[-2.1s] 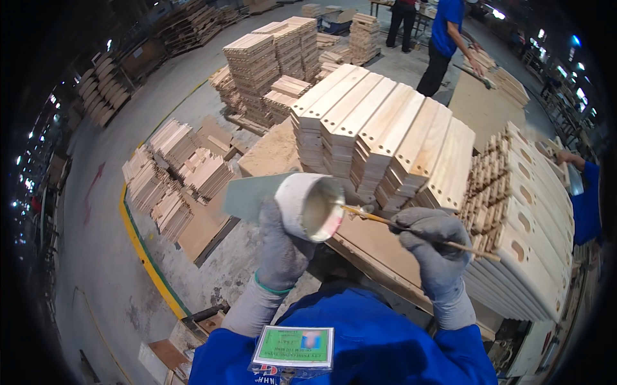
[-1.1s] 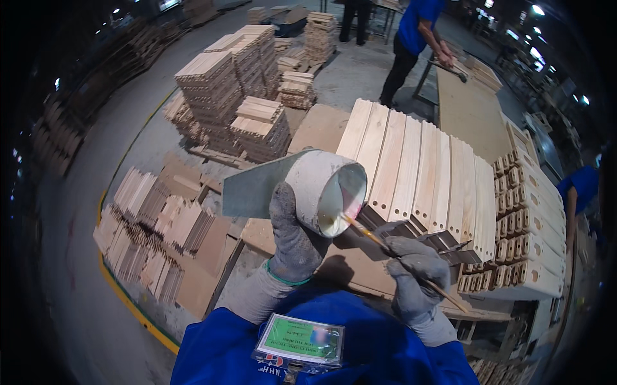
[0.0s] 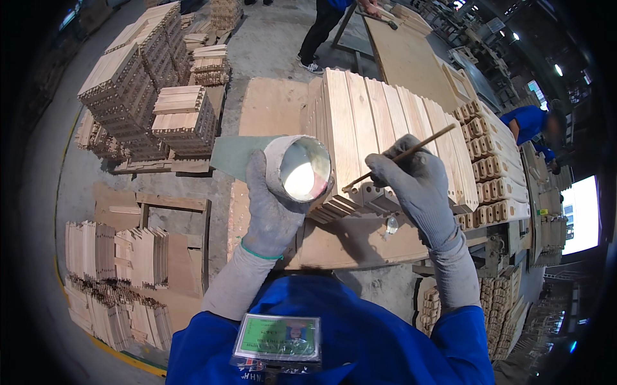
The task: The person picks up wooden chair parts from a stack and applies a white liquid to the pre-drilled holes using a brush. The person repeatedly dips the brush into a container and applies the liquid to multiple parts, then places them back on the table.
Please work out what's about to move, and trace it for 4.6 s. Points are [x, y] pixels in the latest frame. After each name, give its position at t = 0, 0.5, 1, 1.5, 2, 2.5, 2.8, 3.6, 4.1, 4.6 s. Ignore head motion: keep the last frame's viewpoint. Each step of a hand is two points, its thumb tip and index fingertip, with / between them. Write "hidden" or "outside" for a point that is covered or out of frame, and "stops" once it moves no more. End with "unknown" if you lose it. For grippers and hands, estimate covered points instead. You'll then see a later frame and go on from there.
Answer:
white glue cup with flat green blade: [294, 168] [296, 169] [299, 170] [294, 174] [299, 178] [300, 170] [300, 171] [303, 171] [295, 182] [312, 184]
thin wooden brush: [399, 158] [402, 166] [392, 164] [390, 211] [392, 203] [419, 160] [430, 164] [423, 165] [396, 263] [417, 266]
left hand: [252, 154]/[290, 138] [255, 153]/[297, 139] [256, 153]/[297, 139] [249, 165]/[290, 145] [260, 180]/[288, 150] [258, 157]/[296, 140] [257, 159]/[291, 142] [260, 157]/[296, 140] [248, 183]/[285, 143] [270, 183]/[304, 148]
right hand: [374, 160]/[383, 171] [379, 167]/[387, 175] [366, 169]/[377, 175] [387, 222]/[396, 203] [407, 207]/[408, 195] [402, 159]/[404, 166] [411, 161]/[415, 167] [406, 163]/[407, 169] [377, 267]/[380, 257] [418, 269]/[422, 259]

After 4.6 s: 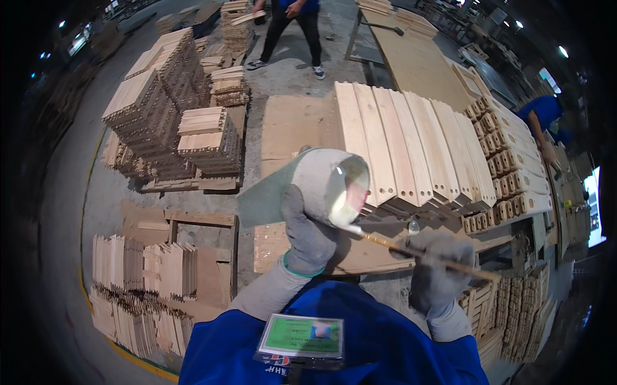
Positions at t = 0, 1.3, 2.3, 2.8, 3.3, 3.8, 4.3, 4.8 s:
white glue cup with flat green blade: [326, 187] [308, 174] [301, 183] [392, 201] [407, 202] [327, 197] [333, 191] [339, 194]
thin wooden brush: [424, 255] [452, 168] [441, 163] [462, 244] [482, 264] [454, 159] [465, 163] [454, 167]
left hand: [287, 187]/[317, 155] [271, 168]/[295, 153] [263, 183]/[289, 159] [352, 215]/[380, 173] [385, 216]/[387, 173] [304, 217]/[301, 181] [297, 206]/[309, 175] [317, 209]/[310, 178]
right hand: [425, 257]/[429, 248] [435, 169]/[441, 178] [427, 171]/[431, 175] [455, 256]/[458, 238] [468, 271]/[477, 258] [441, 165]/[444, 168] [451, 167]/[452, 171] [444, 171]/[444, 174]

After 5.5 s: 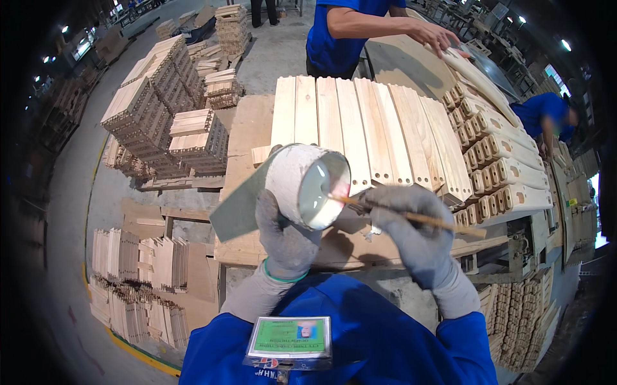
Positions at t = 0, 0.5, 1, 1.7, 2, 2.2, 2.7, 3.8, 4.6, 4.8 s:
white glue cup with flat green blade: [305, 187] [318, 189] [283, 177] [273, 182] [275, 183] [276, 182] [326, 183] [277, 174] [299, 182] [306, 176]
thin wooden brush: [407, 216] [403, 276] [427, 143] [416, 145] [405, 143] [410, 143] [413, 230] [426, 145] [423, 144] [428, 144]
left hand: [260, 203]/[288, 159] [267, 200]/[300, 149] [240, 182]/[268, 156] [229, 187]/[251, 159] [229, 188]/[250, 161] [232, 187]/[255, 161] [278, 177]/[313, 150] [247, 173]/[276, 149] [309, 185]/[301, 154] [282, 171]/[304, 148]
right hand: [381, 223]/[382, 215] [386, 284]/[403, 272] [414, 139]/[416, 145] [400, 148]/[409, 154] [392, 147]/[400, 150] [395, 145]/[403, 151] [404, 239]/[408, 230] [418, 144]/[427, 150] [409, 153]/[416, 146] [419, 148]/[425, 151]

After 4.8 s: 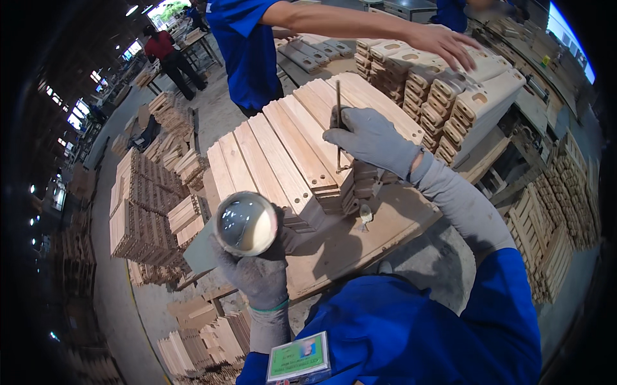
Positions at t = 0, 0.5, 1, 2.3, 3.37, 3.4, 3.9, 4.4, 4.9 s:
white glue cup with flat green blade: [243, 225] [277, 201] [272, 203] [258, 212] [260, 213] [261, 212] [280, 203] [273, 200] [257, 208]
thin wooden brush: [338, 125] [370, 194] [385, 243] [366, 111] [369, 111] [369, 111] [370, 220] [389, 125] [381, 105]
left hand: [221, 233]/[230, 206] [285, 219]/[252, 199] [241, 225]/[246, 195] [264, 218]/[236, 198] [255, 219]/[240, 197] [248, 218]/[241, 196] [253, 219]/[253, 183] [243, 210]/[256, 182] [228, 219]/[240, 190]
right hand: [330, 136]/[344, 132] [342, 211]/[340, 196] [385, 255]/[374, 251] [355, 121]/[368, 117] [358, 123]/[370, 117] [359, 121]/[370, 116] [354, 236]/[354, 224] [377, 119]/[377, 121] [374, 109]/[387, 105]

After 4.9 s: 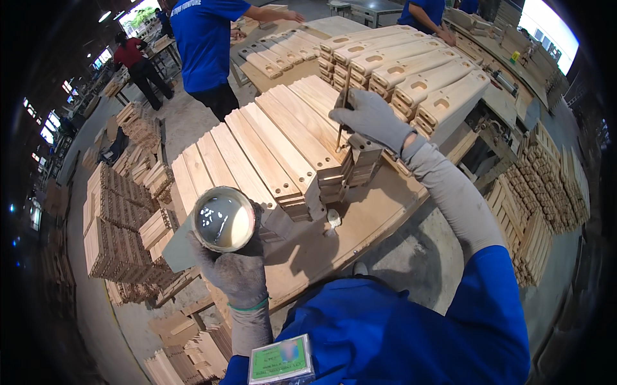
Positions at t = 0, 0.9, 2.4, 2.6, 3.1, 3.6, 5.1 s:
white glue cup with flat green blade: [222, 220] [236, 225] [330, 178] [314, 187] [294, 200] [298, 201] [329, 182]
thin wooden brush: [343, 108] [337, 102] [432, 184] [393, 109] [378, 99] [379, 99] [412, 87]
left hand: [193, 234]/[203, 204] [216, 238]/[214, 209] [299, 199]/[309, 166] [286, 204]/[294, 176] [261, 222]/[270, 192] [265, 223]/[273, 193] [296, 202]/[305, 170]
right hand: [336, 112]/[349, 108] [332, 120]/[340, 111] [434, 193]/[430, 183] [394, 97]/[392, 100] [366, 102]/[372, 105] [367, 107]/[372, 109] [403, 84]/[401, 87]

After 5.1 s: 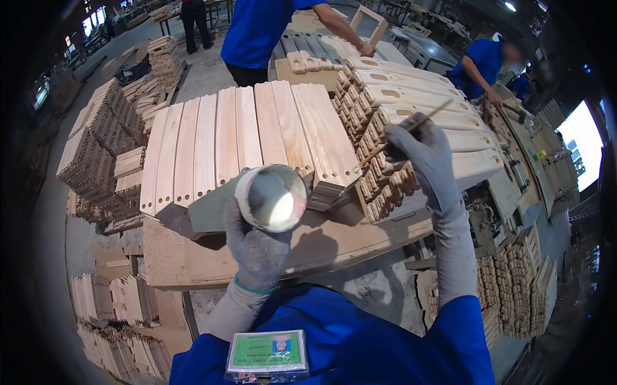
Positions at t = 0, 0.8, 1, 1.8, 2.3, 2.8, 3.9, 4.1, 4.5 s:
white glue cup with flat green blade: [268, 198] [258, 203] [255, 204] [256, 203] [269, 200] [271, 218] [278, 226] [301, 217] [309, 211]
thin wooden brush: [401, 136] [382, 135] [374, 136] [378, 134] [404, 179] [401, 240] [341, 291] [403, 257] [396, 222]
right hand: [390, 128]/[390, 131] [369, 139]/[377, 137] [360, 142]/[368, 138] [364, 140]/[372, 140] [391, 182]/[397, 173] [385, 249]/[395, 245] [334, 317]/[339, 304] [371, 275]/[383, 265] [382, 220]/[384, 210]

